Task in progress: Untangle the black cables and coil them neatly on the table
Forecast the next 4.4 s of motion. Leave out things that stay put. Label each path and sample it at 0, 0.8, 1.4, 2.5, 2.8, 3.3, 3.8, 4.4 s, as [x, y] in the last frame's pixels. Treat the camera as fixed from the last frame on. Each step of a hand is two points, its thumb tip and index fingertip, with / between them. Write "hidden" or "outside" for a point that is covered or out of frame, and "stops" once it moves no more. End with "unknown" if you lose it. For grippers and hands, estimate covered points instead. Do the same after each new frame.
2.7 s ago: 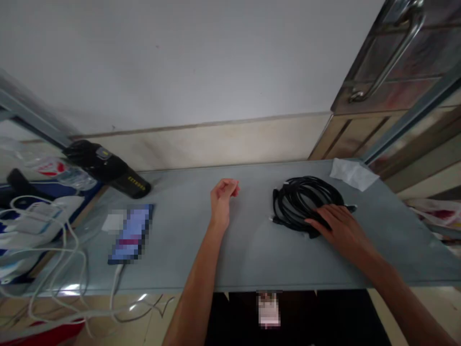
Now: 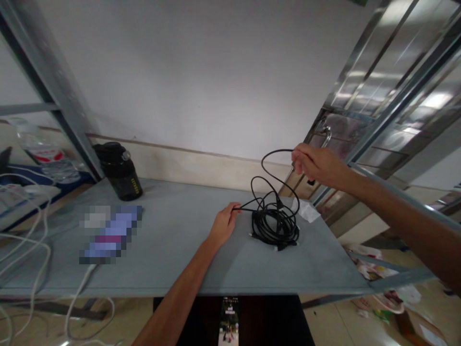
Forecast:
black cable: [270, 187] [239, 198] [237, 191] [236, 199] [239, 195] [241, 191] [284, 198] [215, 205]
left hand: [238, 210]/[243, 206] [208, 195]/[216, 194] [207, 194]/[215, 192] [233, 210]/[236, 204] [215, 202]/[208, 194] [205, 204]/[201, 193] [190, 198]/[185, 194] [198, 198]/[199, 195]
right hand: [294, 156]/[295, 165] [285, 216]/[287, 215] [265, 182]/[267, 186] [229, 192]/[238, 194] [236, 183]/[241, 186] [304, 152]/[300, 161] outside [229, 205]/[225, 204]

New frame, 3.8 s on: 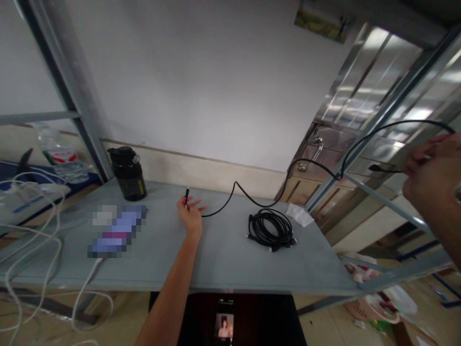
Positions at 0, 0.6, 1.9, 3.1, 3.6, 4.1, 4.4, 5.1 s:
black cable: [277, 200] [215, 206] [225, 217] [219, 219] [214, 215] [221, 219] stops
left hand: [191, 200]/[187, 196] [199, 200]/[200, 197] [222, 207]/[218, 202] [214, 206]/[215, 201] [203, 203]/[206, 198] [218, 208]/[217, 207] [219, 204]/[218, 205] [196, 188]/[197, 193]
right hand: [446, 129]/[426, 146] [228, 206]/[224, 206] [214, 227]/[218, 233] [231, 215]/[226, 207] [231, 214]/[229, 208] [233, 213]/[226, 207] [229, 212]/[225, 210] [237, 203]/[235, 204]

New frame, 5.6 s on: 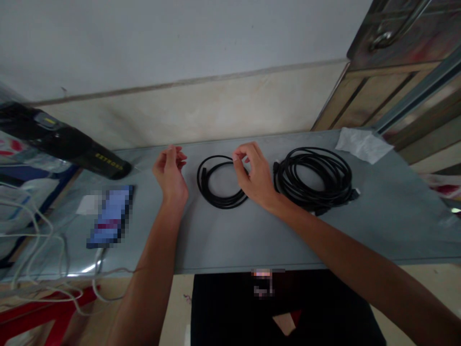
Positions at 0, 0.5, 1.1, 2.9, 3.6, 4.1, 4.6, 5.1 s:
black cable: hidden hidden [310, 176] [448, 140] [404, 171] [347, 183] [345, 163] [353, 151]
left hand: [173, 146]/[180, 155] [175, 146]/[181, 155] [176, 146]/[183, 155] [181, 150]/[187, 157] [279, 186]/[283, 176] [349, 168]/[326, 161] [367, 155]/[339, 142] [332, 151]/[323, 144]
right hand: [237, 158]/[235, 160] [236, 158]/[233, 162] [289, 204]/[296, 177] unknown

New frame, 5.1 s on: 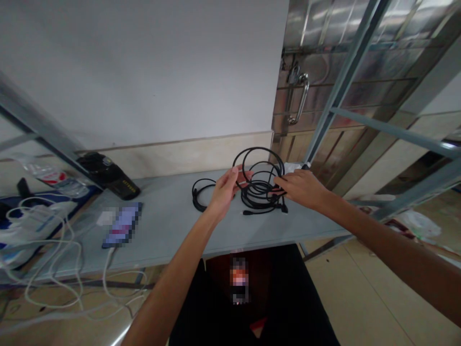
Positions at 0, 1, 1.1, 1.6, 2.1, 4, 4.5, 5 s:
black cable: [260, 171] [279, 142] [282, 137] [290, 144] [288, 160] [330, 197] [312, 251] [263, 220]
left hand: [240, 169]/[247, 169] [259, 195]/[261, 198] [256, 193]/[259, 194] [256, 192]/[258, 192] [290, 199]/[288, 176] [301, 269]/[291, 261] [245, 257]/[257, 274] [96, 261]/[98, 266]

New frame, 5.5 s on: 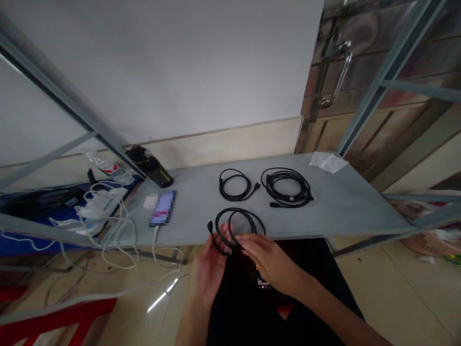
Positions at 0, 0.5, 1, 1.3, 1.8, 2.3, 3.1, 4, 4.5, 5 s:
black cable: [238, 229] [232, 206] [228, 187] [231, 186] stops
black cable: hidden hidden [288, 186] [290, 182] [297, 179] [289, 188] [271, 211] [277, 201] [279, 201] [253, 215]
left hand: [214, 235]/[219, 226] [212, 203]/[220, 205] [220, 180]/[219, 186] [223, 187]/[216, 182] [220, 186]/[216, 182] [250, 208]/[254, 202] [284, 236]/[284, 234] [169, 198]/[178, 196] [132, 213]/[148, 206] [207, 212]/[216, 210]
right hand: [247, 251]/[237, 250] [232, 242]/[225, 239] [272, 206]/[274, 193] [290, 203]/[288, 197] [306, 194]/[306, 193] unknown

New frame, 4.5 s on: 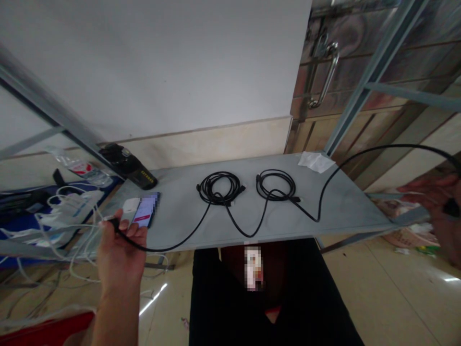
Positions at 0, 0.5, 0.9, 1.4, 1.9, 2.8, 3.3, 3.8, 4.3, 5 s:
black cable: [267, 207] [241, 220] [229, 225] [229, 188] [224, 185] [221, 184] stops
left hand: [102, 221]/[121, 214] [192, 217]/[202, 214] [209, 209]/[229, 211] [203, 168]/[220, 171] [218, 180]/[214, 178] [209, 187]/[204, 179] [204, 189]/[197, 178] [199, 182]/[197, 179] [190, 181]/[191, 181] [191, 181]/[194, 180]
right hand: [458, 181]/[434, 192] [277, 231]/[264, 223] [233, 268]/[230, 266] [226, 232]/[233, 221] [225, 210]/[226, 199] [230, 204]/[232, 194] [233, 190]/[233, 180] [233, 190]/[229, 179] [248, 169]/[248, 171] [277, 202]/[284, 201]

